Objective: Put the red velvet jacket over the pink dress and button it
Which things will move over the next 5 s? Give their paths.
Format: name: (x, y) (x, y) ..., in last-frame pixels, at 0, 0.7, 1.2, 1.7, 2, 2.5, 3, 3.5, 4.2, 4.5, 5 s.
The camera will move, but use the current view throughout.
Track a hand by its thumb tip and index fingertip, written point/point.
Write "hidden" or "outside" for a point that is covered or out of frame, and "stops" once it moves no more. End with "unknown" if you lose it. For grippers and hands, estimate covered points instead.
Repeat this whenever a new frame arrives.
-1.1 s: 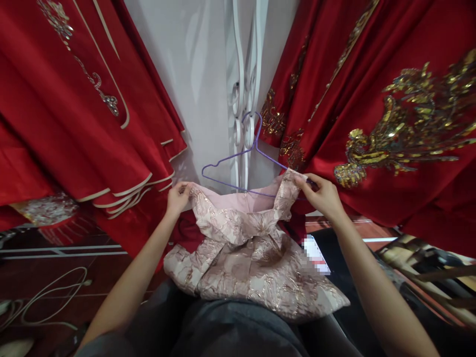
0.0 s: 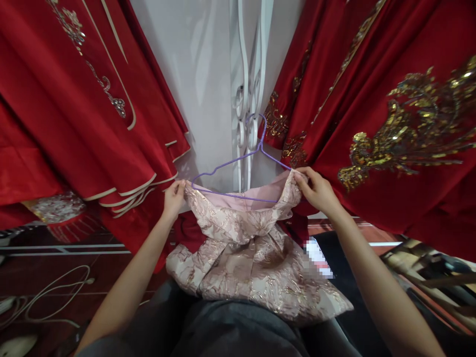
pink brocade dress: (250, 255) (250, 254) (250, 255) (251, 253) (253, 254) (254, 252) (246, 279) stops
red velvet jacket: (189, 231) (189, 231) (189, 231) (189, 231) (192, 229) (240, 175) (238, 176) (238, 169) (251, 181) (255, 182) (253, 203)
left hand: (186, 181)/(188, 184) (205, 169)/(208, 172) (196, 177)/(196, 179) (202, 164)/(209, 161) (196, 216)/(201, 201) (215, 141)/(226, 139) (212, 151)/(225, 151) (189, 143)/(202, 143) (177, 169)/(187, 168) (209, 203)/(212, 184) (239, 209)/(235, 187)
right hand: (295, 177)/(292, 174) (297, 175)/(293, 172) (297, 174)/(292, 172) (298, 173)/(293, 173) (297, 173)/(291, 174) (291, 164)/(283, 179) (271, 164)/(268, 176) (286, 162)/(279, 148) (348, 204)/(338, 193) (314, 202)/(320, 192) (266, 206)/(271, 198)

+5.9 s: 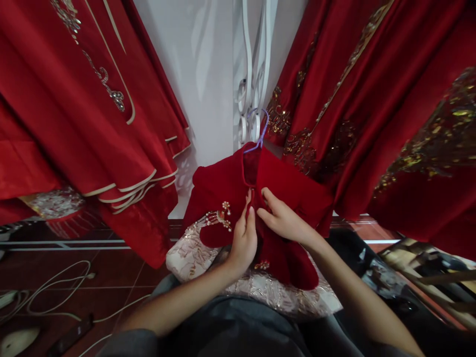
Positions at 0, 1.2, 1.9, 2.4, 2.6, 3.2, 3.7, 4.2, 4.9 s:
left hand: (251, 206)/(253, 191) (257, 206)/(251, 204) (254, 204)/(254, 204) (260, 202)/(257, 207) (259, 204)/(257, 207) (259, 203)/(258, 207) (259, 199)/(258, 199) (269, 214)/(270, 223) (255, 237)/(248, 239)
right hand: (260, 208)/(262, 204) (263, 201)/(261, 195) (263, 201)/(260, 191) (265, 200)/(265, 194) (265, 199)/(265, 193) (264, 201)/(264, 192) (267, 199)/(263, 188) (274, 203)/(269, 188) (266, 208)/(266, 207)

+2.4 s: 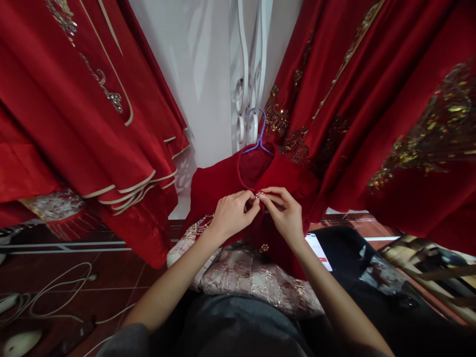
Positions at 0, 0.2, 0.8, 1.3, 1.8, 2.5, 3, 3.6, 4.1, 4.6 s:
left hand: (258, 201)/(255, 205) (257, 203)/(256, 206) (257, 201)/(257, 206) (257, 198)/(257, 198) (267, 212)/(269, 221) (253, 236)/(247, 238) (229, 216)/(228, 218) (227, 207)/(231, 201) (231, 209)/(222, 210) (225, 209)/(221, 208)
right hand: (263, 198)/(264, 192) (263, 198)/(263, 191) (262, 200)/(262, 191) (265, 197)/(261, 186) (273, 202)/(267, 187) (264, 207)/(265, 205) (240, 228)/(248, 218) (258, 194)/(257, 180) (247, 215)/(250, 211) (244, 216)/(237, 209)

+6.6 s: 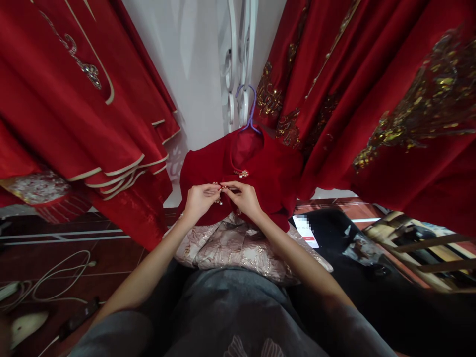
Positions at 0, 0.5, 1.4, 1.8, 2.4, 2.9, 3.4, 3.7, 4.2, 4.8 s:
left hand: (221, 193)/(220, 188) (217, 195)/(217, 193) (223, 209)/(221, 205) (220, 207)/(222, 206) (225, 207)/(223, 203) (221, 205)/(223, 202) (218, 205)/(219, 196) (223, 209)/(225, 203) (224, 208)/(223, 207) (221, 193)/(224, 185)
right hand: (225, 190)/(220, 185) (232, 192)/(229, 188) (247, 224)/(248, 211) (242, 218)/(243, 215) (228, 202)/(223, 200) (229, 203)/(223, 203) (241, 190)/(239, 186) (237, 207)/(235, 202) (230, 210)/(230, 205) (241, 218)/(240, 213)

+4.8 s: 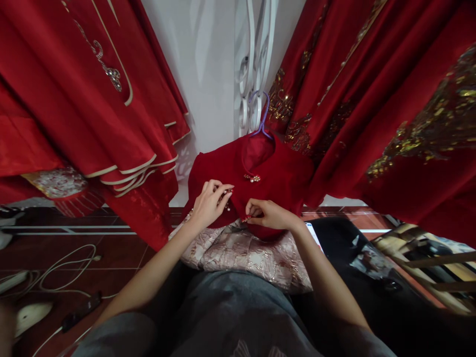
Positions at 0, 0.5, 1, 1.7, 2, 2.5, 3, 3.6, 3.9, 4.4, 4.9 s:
pink brocade dress: (243, 251) (243, 251) (243, 251) (243, 251) (243, 251) (243, 251) (243, 251) (250, 233) (249, 233) (248, 238) (252, 240)
red velvet jacket: (249, 186) (251, 187) (250, 187) (253, 191) (254, 190) (252, 186) (258, 159) (200, 188) stops
purple wire hanger: (262, 130) (262, 130) (262, 130) (262, 130) (262, 130) (262, 130) (262, 130) (262, 140) stops
left hand: (230, 196)/(233, 188) (225, 195)/(229, 193) (226, 187)/(231, 185) (256, 178)/(257, 177) (254, 175)/(258, 175) (216, 158)/(224, 143) (207, 149)/(206, 151) (219, 155)/(218, 158) (201, 154)/(206, 154) (205, 180)/(201, 180) (248, 179)/(256, 171)
right hand: (249, 221)/(249, 216) (262, 215)/(262, 209) (255, 221)/(255, 215) (267, 205)/(265, 203) (264, 205)/(263, 203) (263, 165)/(277, 159) (295, 147)/(302, 158) (305, 162)/(307, 161) (325, 171)/(319, 167) (317, 178)/(328, 163) (312, 217)/(312, 207)

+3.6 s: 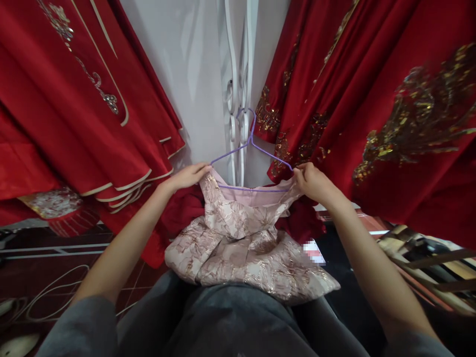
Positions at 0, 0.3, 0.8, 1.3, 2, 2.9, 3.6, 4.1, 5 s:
left hand: (212, 167)/(212, 170) (195, 167)/(200, 166) (199, 192)/(196, 192) (241, 188)/(248, 181) (253, 201)/(252, 191) (250, 195)/(259, 191) (225, 202)/(230, 204) (182, 177)/(180, 174) (196, 164)/(194, 155)
right hand: (294, 170)/(296, 169) (313, 178)/(307, 174) (306, 184)/(316, 170) (306, 223)/(305, 213) (315, 193)/(316, 180) (293, 173)/(293, 170) (294, 170)/(295, 171) (295, 170)/(295, 170) (297, 168)/(297, 170)

